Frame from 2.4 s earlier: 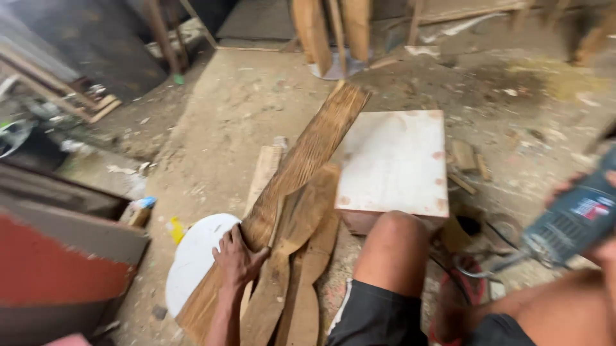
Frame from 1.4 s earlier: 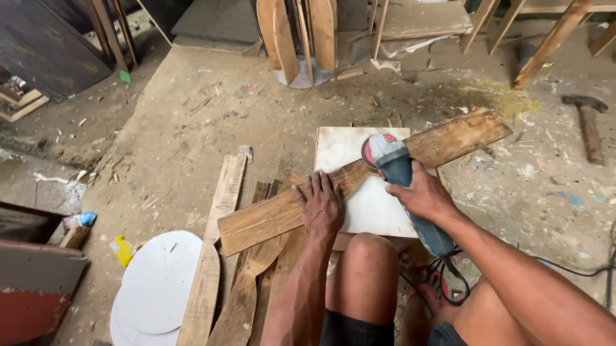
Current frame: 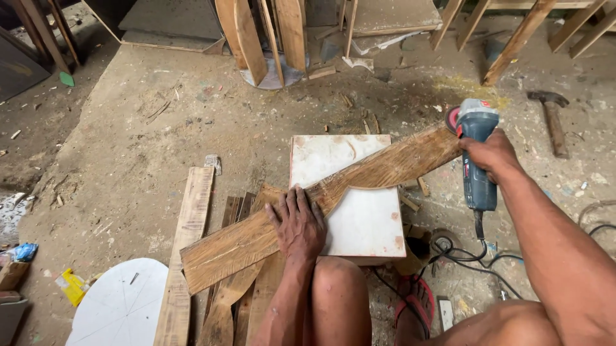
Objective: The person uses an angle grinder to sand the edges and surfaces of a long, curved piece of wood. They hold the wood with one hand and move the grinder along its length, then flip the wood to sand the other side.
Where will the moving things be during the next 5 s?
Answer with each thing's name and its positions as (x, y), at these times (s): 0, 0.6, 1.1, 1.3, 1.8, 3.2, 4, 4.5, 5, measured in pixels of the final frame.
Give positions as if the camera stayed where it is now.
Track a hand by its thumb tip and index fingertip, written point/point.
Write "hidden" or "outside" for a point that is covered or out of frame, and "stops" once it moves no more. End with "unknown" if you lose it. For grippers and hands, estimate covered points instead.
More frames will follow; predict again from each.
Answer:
blue corded angle grinder: (478, 151) (479, 148) (426, 172) (400, 184) (379, 203) (472, 163) (384, 193) (387, 198) (468, 162)
right hand: (462, 145)/(478, 141) (461, 146)/(474, 141) (402, 176)/(425, 158) (377, 192)/(397, 172) (359, 210)/(375, 185) (456, 162)/(473, 146) (364, 200)/(381, 179) (367, 203)/(387, 182) (444, 163)/(472, 147)

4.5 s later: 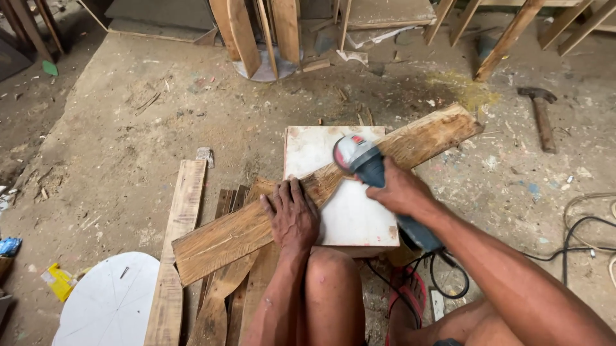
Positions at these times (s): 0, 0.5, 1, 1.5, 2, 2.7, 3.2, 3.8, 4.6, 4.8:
blue corded angle grinder: (383, 186) (462, 152) (406, 181) (394, 190) (465, 161) (433, 168) (438, 170) (384, 198) (409, 196) (402, 200)
right hand: (363, 191)/(383, 171) (439, 153)/(466, 137) (383, 190)/(404, 171) (378, 199)/(397, 178) (447, 164)/(466, 146) (412, 174)/(435, 156) (415, 172)/(439, 157) (368, 205)/(388, 179) (393, 203)/(411, 184) (386, 206)/(405, 185)

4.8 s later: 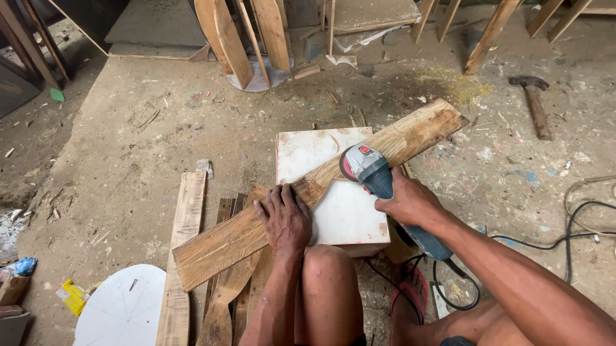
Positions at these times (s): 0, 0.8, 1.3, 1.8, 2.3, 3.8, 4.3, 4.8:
blue corded angle grinder: (391, 196) (424, 185) (399, 196) (479, 175) (455, 176) (399, 191) (447, 172) (381, 190)
right hand: (375, 202)/(394, 181) (403, 190)/(423, 173) (382, 203)/(400, 181) (457, 176)/(479, 166) (436, 180)/(457, 166) (388, 199)/(405, 177) (429, 176)/(452, 161) (364, 198)/(383, 176)

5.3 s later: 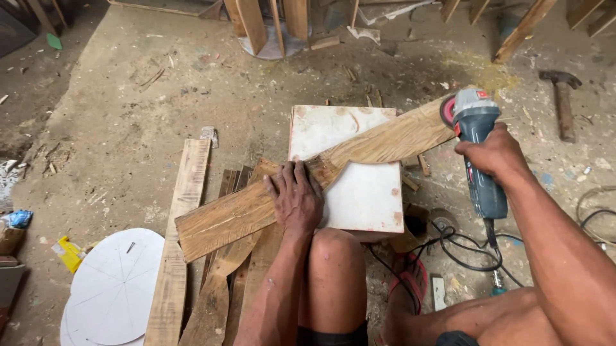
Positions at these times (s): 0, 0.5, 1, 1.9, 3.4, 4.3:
blue corded angle grinder: (479, 148) (421, 179) (424, 184) (554, 139) (532, 147) (482, 159)
right hand: (449, 151)/(482, 139) (403, 186)/(423, 166) (405, 191)/(429, 169) (531, 140)/(553, 138) (512, 148)/(530, 140) (460, 160)/(485, 145)

